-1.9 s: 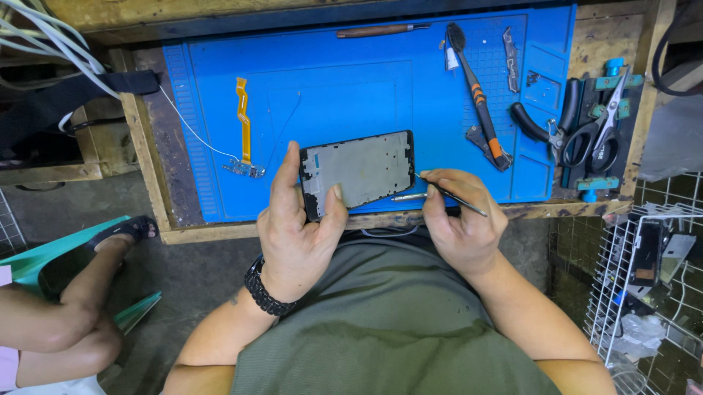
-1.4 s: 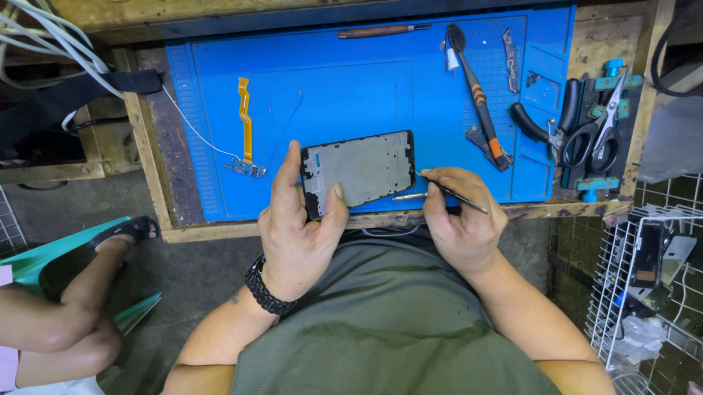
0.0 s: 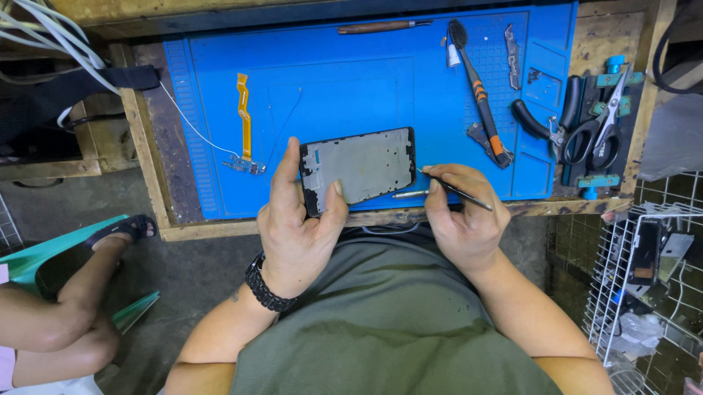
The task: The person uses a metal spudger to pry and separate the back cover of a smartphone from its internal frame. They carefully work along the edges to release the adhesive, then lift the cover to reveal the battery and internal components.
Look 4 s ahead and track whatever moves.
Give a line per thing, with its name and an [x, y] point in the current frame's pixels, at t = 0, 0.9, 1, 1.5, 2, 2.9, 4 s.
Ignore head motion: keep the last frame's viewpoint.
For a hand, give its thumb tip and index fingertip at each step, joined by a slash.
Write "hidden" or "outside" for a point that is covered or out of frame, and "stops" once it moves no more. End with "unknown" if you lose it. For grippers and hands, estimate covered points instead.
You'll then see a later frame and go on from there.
smartphone frame: [358, 168] [360, 170] [362, 169] [364, 169] [363, 172] [366, 174] [371, 176]
black metal spudger (tweezer-like tool): [457, 191] [464, 184] [465, 182] [469, 175] [464, 177] [468, 178] [459, 173]
left hand: [335, 184]/[288, 137] [338, 187]/[292, 145] [339, 190]/[295, 147] [343, 191]/[297, 150] [343, 192]/[300, 152] [345, 195]/[302, 155] [352, 198]/[308, 161]

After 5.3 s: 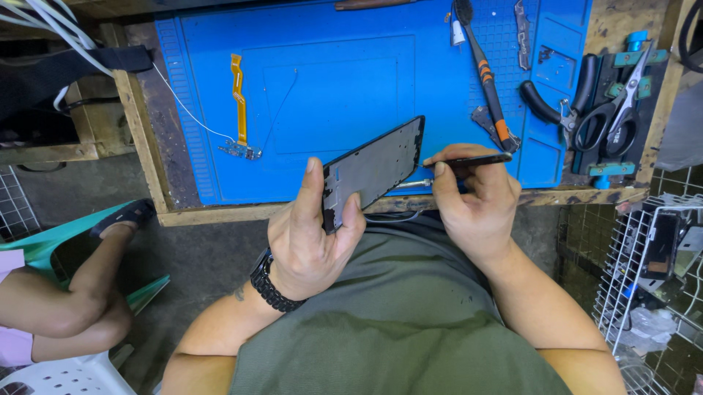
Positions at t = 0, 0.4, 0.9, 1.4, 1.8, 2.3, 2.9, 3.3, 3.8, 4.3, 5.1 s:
smartphone frame: [372, 169] [373, 170] [374, 170] [373, 170] [353, 153] [369, 155] stops
black metal spudger (tweezer-like tool): [468, 161] [462, 161] [461, 165] [468, 165] [484, 139] [464, 120] [490, 124] [491, 122] [480, 116] [479, 113] [437, 117]
left hand: [353, 194]/[311, 159] [353, 194]/[311, 161] [354, 194]/[312, 163] [353, 194]/[312, 161] [326, 163]/[282, 114] [331, 157]/[300, 116] [332, 151]/[304, 116] stops
right hand: [440, 164]/[447, 154] [436, 166]/[445, 156] [434, 170]/[442, 161] [442, 165]/[449, 156] [453, 145]/[469, 126] [435, 129]/[443, 113] [458, 130]/[469, 117] [460, 127]/[472, 116] [447, 122]/[458, 111] [446, 121]/[456, 110] [412, 124]/[418, 113]

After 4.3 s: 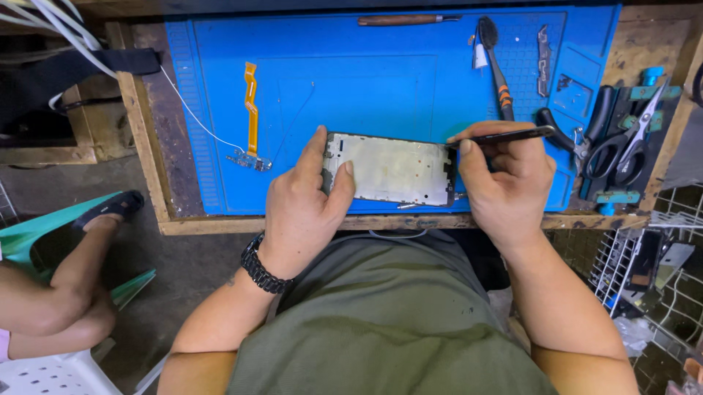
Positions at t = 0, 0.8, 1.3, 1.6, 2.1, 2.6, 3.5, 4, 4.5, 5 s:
black metal spudger (tweezer-like tool): [500, 136] [458, 138] [457, 134] [462, 136] [445, 139] [434, 132] [431, 136] [458, 139] [522, 153] [488, 150]
right hand: [465, 142]/[476, 131] [431, 143]/[438, 133] [429, 141]/[439, 131] [432, 142]/[441, 130] [417, 144]/[424, 134] [409, 139]/[413, 131] [404, 142]/[406, 132] [428, 145]/[435, 137] [489, 155]/[505, 155] [456, 152]/[466, 146]

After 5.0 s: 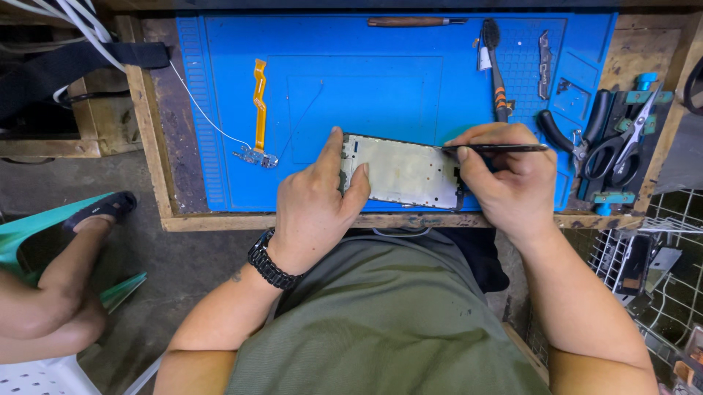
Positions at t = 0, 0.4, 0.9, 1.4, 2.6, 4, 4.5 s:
black metal spudger (tweezer-like tool): [494, 148] [522, 151] [447, 140] [436, 130] [465, 118] [494, 172] [468, 166]
right hand: [463, 150]/[473, 145] [490, 153]/[504, 148] [424, 144]/[427, 135] [409, 140]/[407, 128] [437, 136]/[441, 126] [475, 174]/[458, 163] [452, 172]/[425, 158]

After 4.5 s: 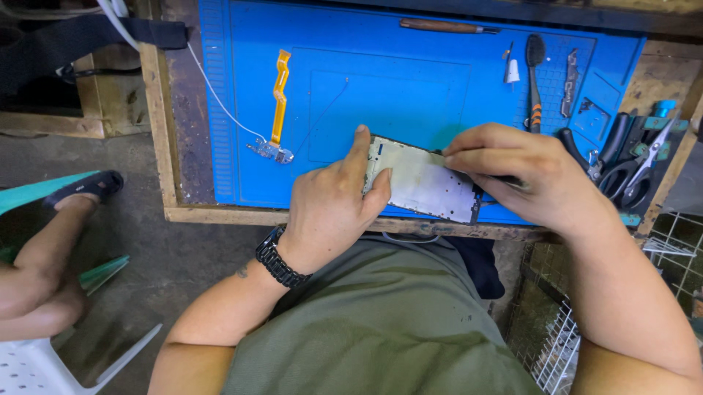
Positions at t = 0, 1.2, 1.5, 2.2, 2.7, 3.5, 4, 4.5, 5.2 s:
smartphone frame: [422, 179] [422, 181] [419, 180] [415, 183] [415, 180] [419, 181] [418, 180] [415, 183] [382, 165]
black metal spudger (tweezer-like tool): [494, 174] [475, 172] [469, 169] [443, 160] [435, 160] [467, 154] [451, 152] [439, 133] [464, 118]
left hand: [388, 172]/[365, 127] [390, 175]/[365, 130] [387, 174]/[363, 129] [385, 173]/[362, 134] [385, 172]/[364, 132] [388, 173]/[365, 133] [388, 173]/[365, 133] [388, 174]/[363, 134] [336, 155]/[329, 123]
right hand: [476, 179]/[453, 163] [451, 175]/[429, 157] [442, 171]/[422, 155] [415, 166]/[397, 152] [409, 163]/[391, 149] [433, 156]/[434, 145] [420, 154]/[421, 143] [406, 140]/[402, 123] [452, 136]/[456, 100]

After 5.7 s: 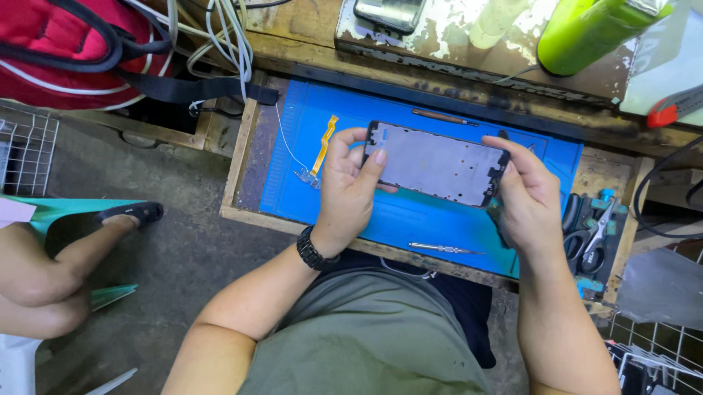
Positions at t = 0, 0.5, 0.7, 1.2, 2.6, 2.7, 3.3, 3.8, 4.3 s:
smartphone frame: [435, 165] [473, 169] [463, 177] [482, 127] [478, 138] stops
black metal spudger (tweezer-like tool): [476, 185] [490, 193] [490, 193] [490, 193] hidden hidden hidden hidden hidden
left hand: [380, 155]/[371, 135] [419, 155]/[433, 168] [463, 152]/[486, 176] [494, 169]/[492, 88] [468, 133]/[471, 123] [465, 141]/[469, 130] [472, 140]/[473, 127] stops
right hand: [502, 160]/[489, 142] [528, 144]/[528, 120] [509, 152]/[501, 134] [572, 129]/[551, 107] [471, 148]/[478, 132] [474, 146]/[482, 135] [485, 143]/[493, 141] [489, 144]/[494, 146] [496, 141]/[495, 144]

